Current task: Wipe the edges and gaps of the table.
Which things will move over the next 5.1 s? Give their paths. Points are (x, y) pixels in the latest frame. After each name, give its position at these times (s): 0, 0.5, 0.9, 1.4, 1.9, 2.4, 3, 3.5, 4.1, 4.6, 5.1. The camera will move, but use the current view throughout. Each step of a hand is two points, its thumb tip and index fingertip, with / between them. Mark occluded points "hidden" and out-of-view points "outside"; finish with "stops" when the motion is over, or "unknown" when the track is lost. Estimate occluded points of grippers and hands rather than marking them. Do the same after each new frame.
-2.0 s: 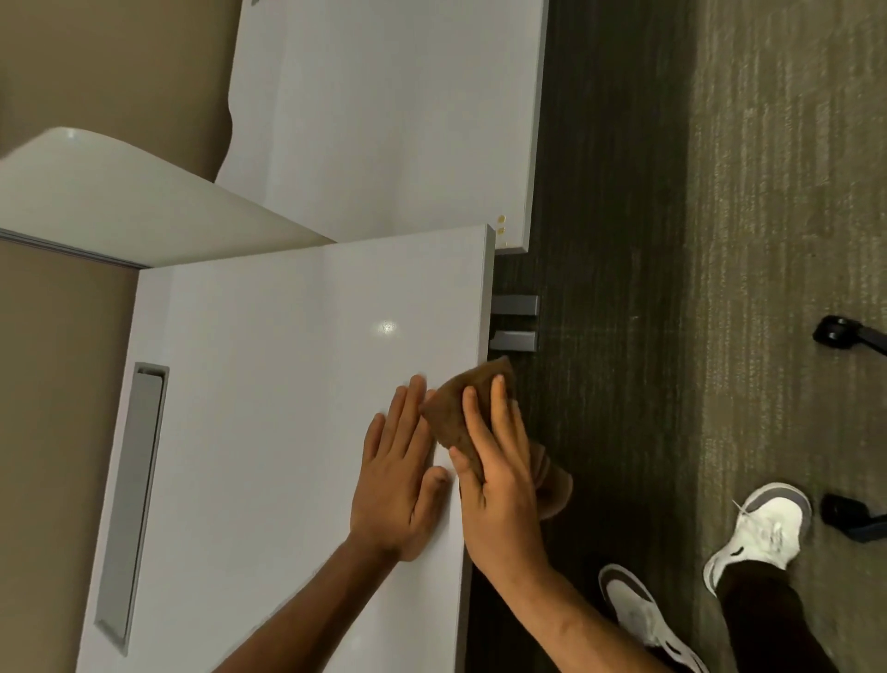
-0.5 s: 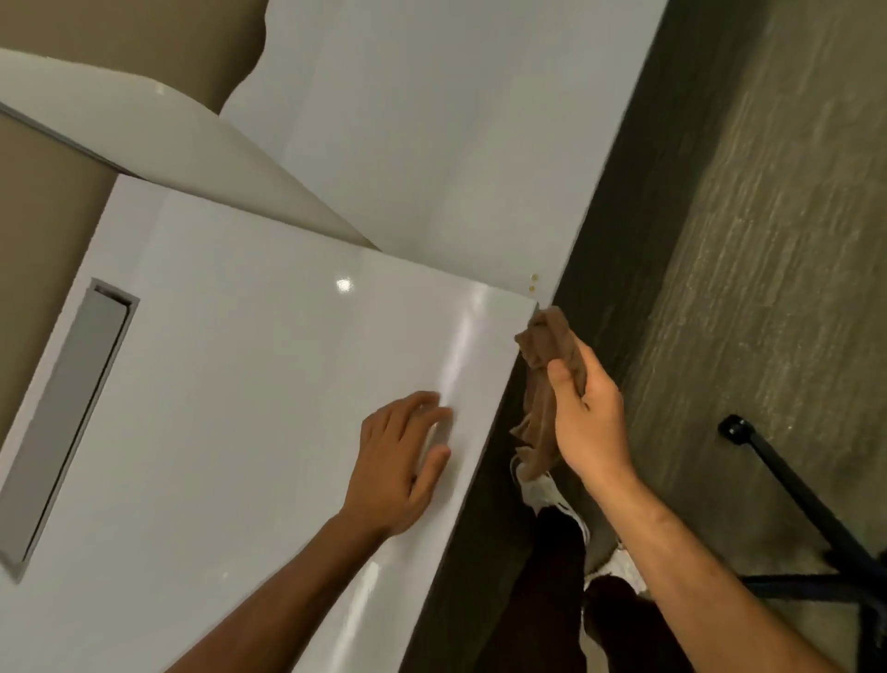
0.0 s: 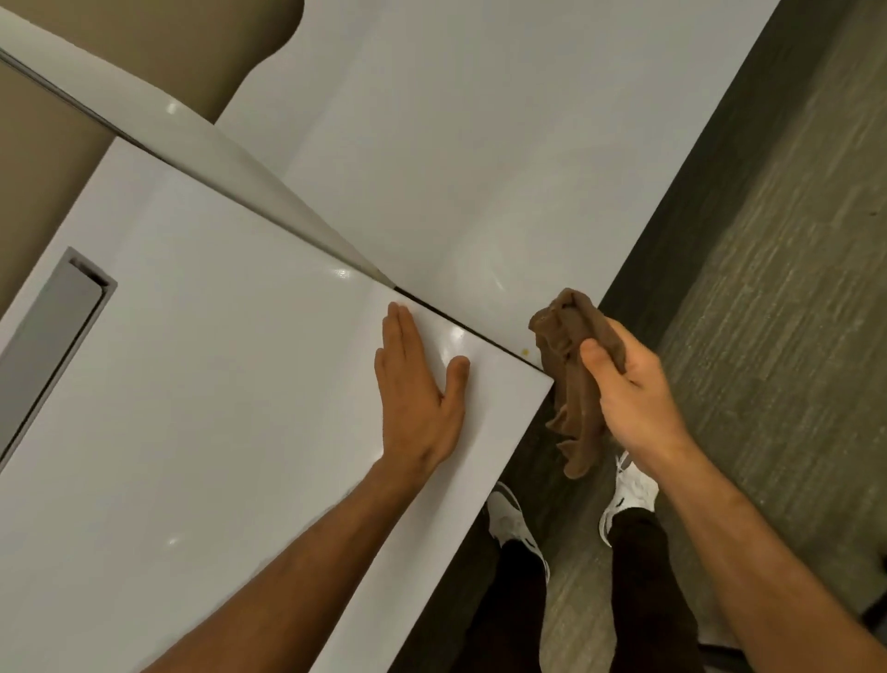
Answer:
brown cleaning cloth: (572, 364) (439, 288) (399, 286) (440, 307) (520, 347) (407, 292) (477, 326) (399, 288) (521, 355) (506, 311) (508, 363)
right hand: (582, 336)/(564, 316) (449, 283)/(427, 263) (411, 291)/(391, 272) (451, 315)/(427, 296) (526, 355)/(498, 329) (421, 299)/(400, 285) (481, 329)/(454, 309) (412, 293)/(390, 275) (531, 376)/(508, 328) (505, 310)/(480, 282) (526, 388)/(503, 343)

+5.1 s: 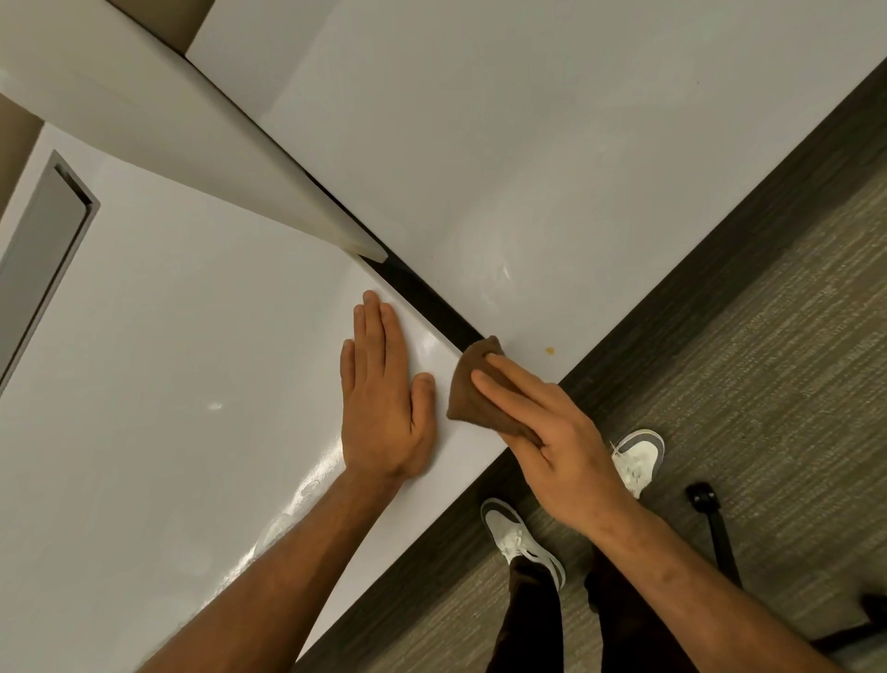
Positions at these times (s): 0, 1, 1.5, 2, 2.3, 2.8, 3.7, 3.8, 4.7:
brown cleaning cloth: (481, 391) (469, 518) (440, 538) (319, 670) outside (285, 512) (195, 299) (162, 350) (138, 660)
left hand: (424, 366)/(379, 307) (414, 371)/(378, 312) (383, 532)/(391, 453) (382, 543)/(391, 453) (291, 607)/(301, 495) (168, 553)/(146, 488) (176, 532)/(129, 502) (163, 535)/(115, 508) (95, 649)/(76, 597)
right hand: (495, 423)/(479, 370) (475, 528)/(491, 483) (434, 546)/(465, 515) (317, 671)/(331, 644) outside/(352, 657) (268, 557)/(266, 491) (189, 346)/(172, 290) (168, 390)/(139, 346) (168, 648)/(87, 644)

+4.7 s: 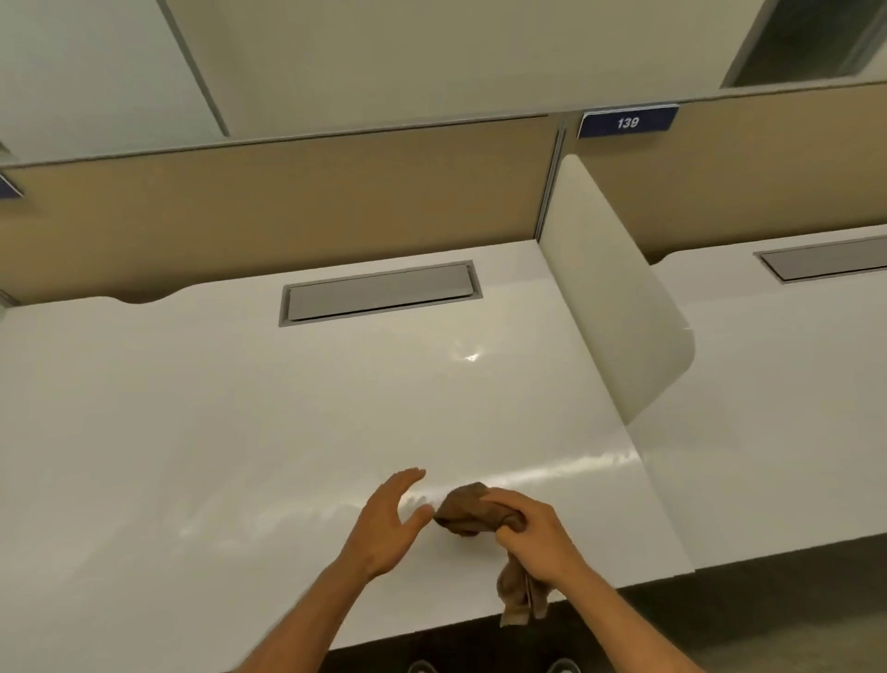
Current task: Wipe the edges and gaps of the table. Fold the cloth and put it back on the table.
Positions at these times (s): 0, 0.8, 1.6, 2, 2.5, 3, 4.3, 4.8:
brown cleaning cloth: (492, 527) (545, 503) (462, 382) (441, 361) (439, 398) (457, 325) (453, 421) (444, 417)
left hand: (432, 506)/(425, 471) (499, 462)/(500, 452) (377, 371)/(378, 360) (355, 337)/(359, 327) (358, 359)/(371, 350) (386, 361)/(393, 346) (393, 401)/(394, 405) (419, 415)/(424, 410)
right hand: (506, 534)/(478, 499) (602, 401)/(578, 409) (620, 305)/(596, 319) (575, 304)/(529, 311) (516, 355)/(529, 330) (528, 337)/(532, 310) (501, 382)/(504, 381) (503, 430)/(527, 411)

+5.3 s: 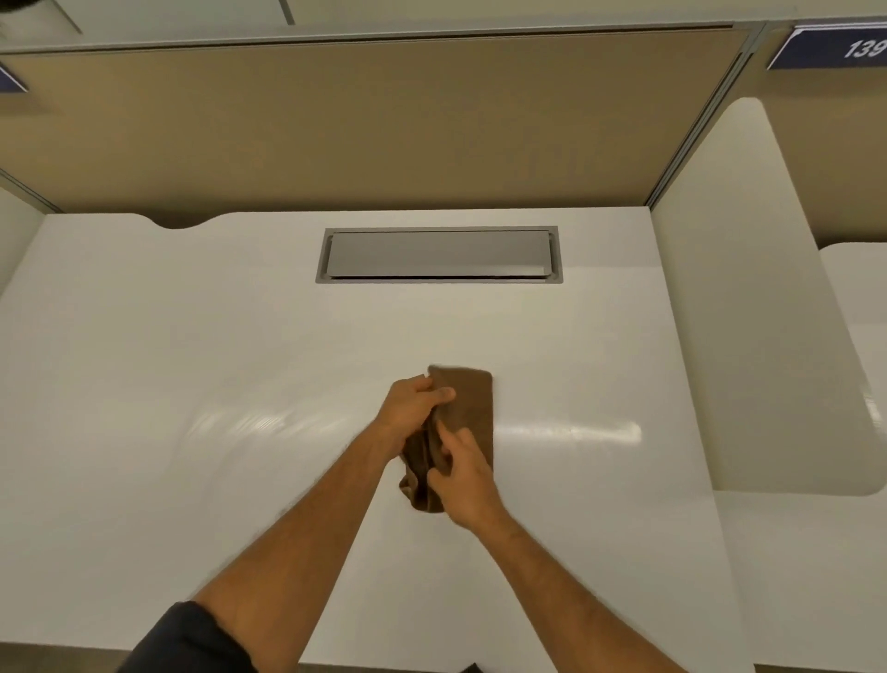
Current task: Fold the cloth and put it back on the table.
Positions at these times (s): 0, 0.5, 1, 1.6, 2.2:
brown cleaning cloth: (457, 423) (437, 447) (437, 440) (440, 416) (533, 378)
left hand: (452, 392)/(452, 393) (410, 459)/(388, 440) (418, 482)/(387, 474) (411, 437)/(381, 428) (502, 387)/(500, 371)
right hand: (433, 469)/(434, 417) (465, 487)/(488, 468) (466, 478)/(467, 480) (475, 423)/(494, 417) (553, 415)/(560, 403)

